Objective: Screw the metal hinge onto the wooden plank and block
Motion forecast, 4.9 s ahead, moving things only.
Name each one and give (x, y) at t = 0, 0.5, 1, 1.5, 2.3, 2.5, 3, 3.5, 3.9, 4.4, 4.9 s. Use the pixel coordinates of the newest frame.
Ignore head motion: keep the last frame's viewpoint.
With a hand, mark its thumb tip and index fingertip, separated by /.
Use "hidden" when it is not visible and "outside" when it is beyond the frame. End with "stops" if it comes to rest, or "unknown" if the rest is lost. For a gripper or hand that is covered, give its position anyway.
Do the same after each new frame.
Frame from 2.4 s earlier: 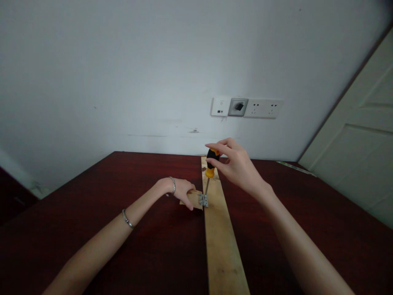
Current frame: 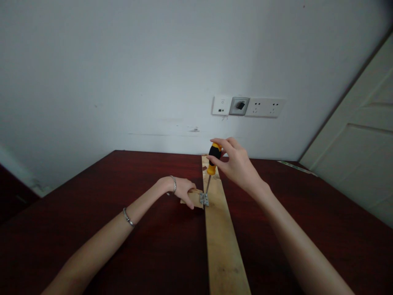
yellow and black screwdriver: (212, 164) (212, 164) (212, 164) (212, 164) (227, 156) (229, 154) stops
left hand: (194, 211)/(193, 198) (194, 211)/(193, 198) (194, 212)/(192, 198) (194, 211)/(192, 198) (195, 210)/(198, 189) (199, 202)/(202, 186) (205, 197)/(205, 195) (205, 195)/(204, 196) (205, 195)/(205, 195) (205, 195)/(206, 195) (206, 190)/(207, 189)
right hand: (210, 157)/(210, 141) (211, 159)/(207, 141) (211, 160)/(207, 140) (211, 160)/(208, 140) (228, 147)/(228, 127) (231, 145)/(231, 126) (230, 146)/(231, 127) (229, 147)/(230, 128) (229, 147)/(229, 129) (230, 147)/(230, 129) (232, 146)/(232, 127)

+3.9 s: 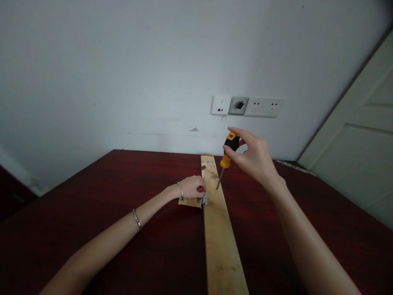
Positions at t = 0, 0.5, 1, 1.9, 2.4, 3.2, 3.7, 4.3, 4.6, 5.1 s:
yellow and black screwdriver: (228, 156) (229, 155) (230, 154) (233, 154) (229, 156) (232, 155) (227, 156) (221, 164) (218, 165) (215, 168)
silver screw: (205, 192) (205, 191) (206, 189) (148, 172) (100, 192) stops
left hand: (204, 194)/(204, 194) (203, 194)/(205, 194) (204, 190)/(206, 189) (148, 172)/(149, 173) (101, 191)/(100, 194) unknown
right hand: (228, 147)/(227, 129) (228, 147)/(228, 128) (230, 146)/(230, 127) (232, 144)/(235, 125) (227, 145)/(230, 129) (230, 143)/(234, 127) (226, 148)/(235, 127) (221, 158)/(226, 137) (218, 161)/(223, 139) (215, 164)/(219, 143)

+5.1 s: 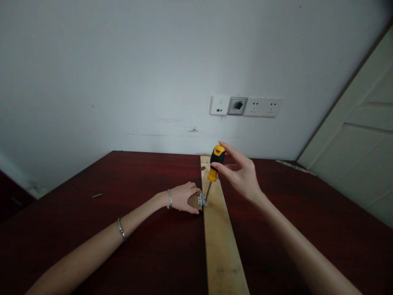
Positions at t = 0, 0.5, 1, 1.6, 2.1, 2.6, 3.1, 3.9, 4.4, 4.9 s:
yellow and black screwdriver: (214, 169) (213, 171) (213, 171) (212, 171) stops
right hand: (215, 165)/(218, 143) (212, 166)/(216, 144) (212, 167)/(215, 144) (213, 167)/(216, 144) (212, 168)/(214, 145) (209, 174)/(207, 151) (211, 172)/(207, 153) (209, 165)/(207, 151) (210, 167)/(205, 150) (212, 167)/(205, 149)

